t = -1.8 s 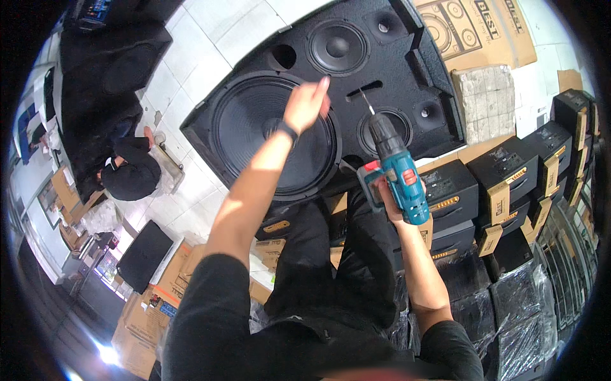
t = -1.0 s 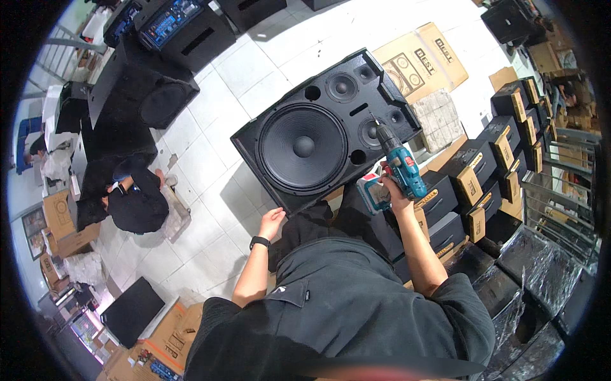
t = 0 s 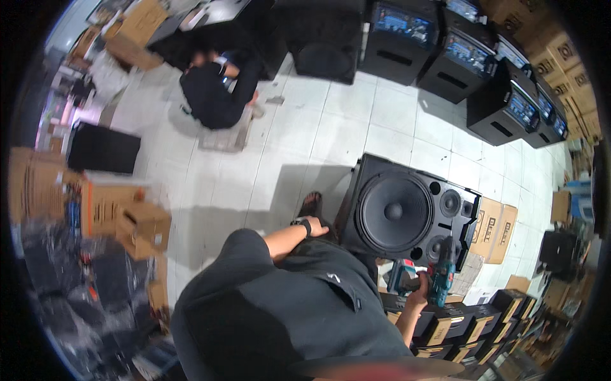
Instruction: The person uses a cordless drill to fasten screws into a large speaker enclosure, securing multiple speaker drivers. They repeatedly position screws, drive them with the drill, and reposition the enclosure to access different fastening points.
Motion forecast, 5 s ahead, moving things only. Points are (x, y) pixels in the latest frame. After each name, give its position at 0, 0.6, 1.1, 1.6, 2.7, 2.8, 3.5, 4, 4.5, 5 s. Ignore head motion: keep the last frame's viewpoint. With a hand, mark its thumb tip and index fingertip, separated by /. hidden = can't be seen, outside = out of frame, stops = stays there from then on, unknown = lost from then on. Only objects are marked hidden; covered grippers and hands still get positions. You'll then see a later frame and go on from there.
teal cordless drill: (442, 273) (394, 303) (400, 279) (459, 176) (519, 185) (527, 192) (520, 191) (526, 195) (539, 181) (535, 176)
small black screw: hidden hidden hidden hidden hidden hidden hidden hidden (511, 184) (513, 164)
left hand: (328, 229)/(312, 226) (340, 181)/(333, 182) (428, 168)/(418, 168) outside (568, 70)/(568, 82) (557, 116)/(552, 115) (538, 188)/(533, 182) (511, 250)/(517, 242) (470, 279)/(476, 275) (473, 278)/(477, 280)
right hand: (420, 276)/(420, 273) (375, 289)/(391, 285) (383, 265)/(398, 263) (415, 178)/(426, 179) (514, 168)/(519, 174) (523, 176)/(528, 183) (527, 183)/(524, 190) (531, 197)/(525, 200) (536, 198)/(532, 191) (532, 188)/(529, 180)

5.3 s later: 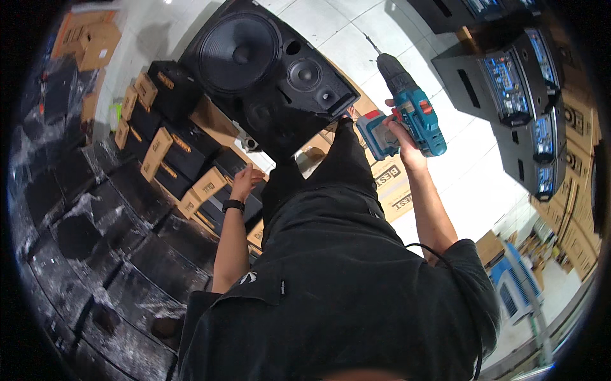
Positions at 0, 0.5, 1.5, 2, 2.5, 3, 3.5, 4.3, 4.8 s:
teal cordless drill: (413, 110) (367, 138) (328, 92) (321, 87) (322, 93) (325, 99) (321, 103) (314, 106) (308, 99)
small black screw: (366, 36) (344, 73) (308, 64) (306, 62) (304, 63) (302, 64) (301, 65) (295, 68) (299, 71)
left hand: (250, 162)/(260, 174) (274, 80)/(286, 91) (304, 60)/(324, 69) (304, 60)/(324, 69) (303, 66)/(304, 68) (305, 64)/(306, 60) (294, 62)/(296, 59) (287, 64)/(295, 64) (294, 68)/(301, 70)
right hand: (391, 122)/(393, 102) (345, 145)/(352, 130) (316, 103)/(318, 94) (310, 98)/(312, 89) (310, 102)/(314, 92) (313, 109)/(316, 99) (307, 109)/(310, 100) (302, 111)/(310, 102) (306, 103)/(313, 89)

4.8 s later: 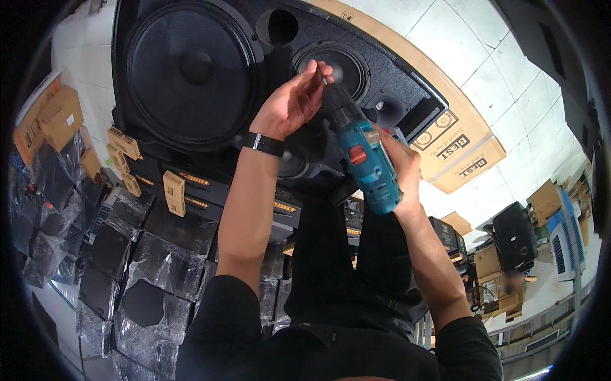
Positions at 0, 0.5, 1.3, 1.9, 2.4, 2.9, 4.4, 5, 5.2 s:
teal cordless drill: (363, 152) (344, 108) (339, 92) (352, 95) (359, 92) (361, 91) (358, 82) (352, 82) (348, 82)
left hand: (306, 65)/(321, 63) (316, 52)/(329, 54) (313, 39)/(349, 51) (327, 38)/(367, 50) (329, 34)/(374, 48) stops
right hand: (361, 163)/(368, 121) (335, 136)/(348, 107) (328, 120)/(341, 94) (330, 129)/(343, 102) (333, 120)/(347, 107) (337, 121)/(349, 109) (340, 117)/(349, 101) (344, 112)/(350, 93) (341, 112)/(347, 88)

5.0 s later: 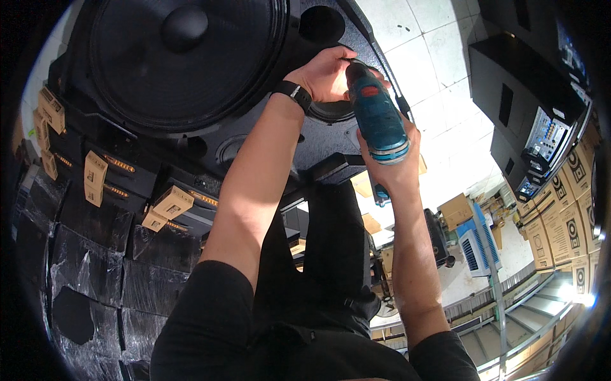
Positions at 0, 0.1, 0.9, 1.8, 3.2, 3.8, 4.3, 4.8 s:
teal cordless drill: (376, 111) (374, 111) (408, 82) (459, 85) (453, 98) (404, 202) (382, 275) (380, 276)
small black screw: hidden hidden hidden hidden hidden hidden (307, 233) (309, 247)
left hand: (359, 54)/(380, 76) (360, 53)/(381, 76) (241, 198)/(249, 189) (230, 149)/(234, 149) (222, 174)/(220, 173) (249, 220)/(246, 208) (298, 235)/(301, 224) (300, 251)/(303, 243)
right hand: (360, 135)/(369, 120) (359, 135)/(370, 116) (390, 103)/(391, 87) (444, 108)/(441, 93) (434, 115)/(432, 101) (377, 215)/(379, 192) (363, 289)/(363, 272) (364, 284)/(365, 276)

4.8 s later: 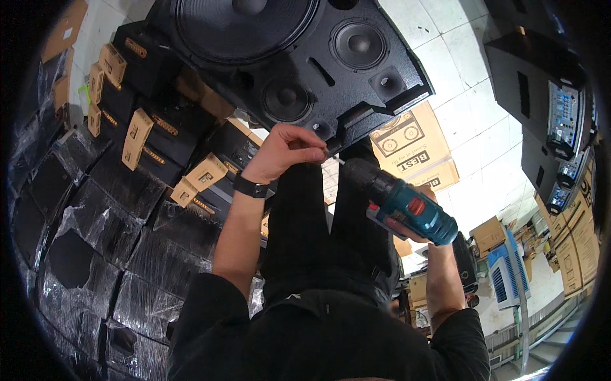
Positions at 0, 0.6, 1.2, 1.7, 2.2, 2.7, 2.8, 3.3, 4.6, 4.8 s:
teal cordless drill: (404, 203) (407, 159) (393, 78) (372, 64) (358, 62) (366, 51) (368, 48) (363, 54) stops
small black screw: (327, 152) (333, 85) (338, 46) (330, 42) (326, 41) (323, 39) (324, 39) hidden hidden hidden
left hand: (318, 156)/(321, 148) (319, 81)/(340, 76) (325, 44)/(356, 29) (328, 43)/(351, 26) (329, 41)/(355, 25) stops
right hand: (386, 215)/(387, 200) (377, 178)/(378, 146) (382, 101)/(380, 89) (363, 86)/(367, 79) (351, 86)/(354, 72) (356, 76)/(363, 67) (358, 75)/(367, 69) (361, 75)/(361, 59) (365, 72)/(359, 53) (364, 73)/(359, 53)

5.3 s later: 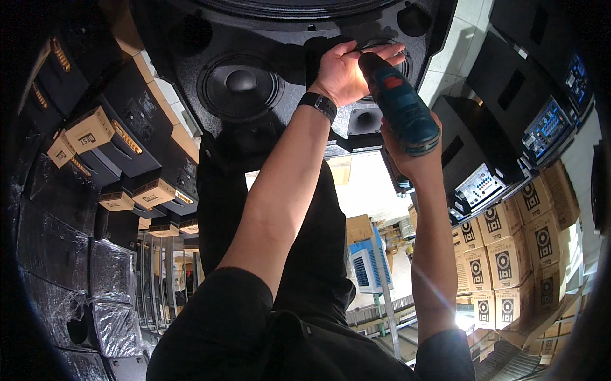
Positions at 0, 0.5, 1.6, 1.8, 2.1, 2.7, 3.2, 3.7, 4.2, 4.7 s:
teal cordless drill: (400, 103) (398, 102) (393, 100) (391, 99) (392, 91) (360, 71) (307, 218) (112, 224) (99, 215) (117, 186)
left hand: (351, 39)/(391, 44) (352, 38)/(391, 43) (353, 38)/(393, 43) (354, 38)/(394, 44) (341, 43)/(376, 53) (191, 167)/(203, 157) (190, 200)/(211, 188) (117, 230)/(104, 206) (104, 210)/(91, 200) (125, 193)/(110, 176)
right hand: (384, 129)/(391, 104) (386, 127)/(391, 100) (390, 121)/(393, 94) (390, 122)/(393, 92) (384, 120)/(393, 94) (351, 90)/(367, 72) (295, 237)/(336, 196) (224, 283)/(244, 252) unknown

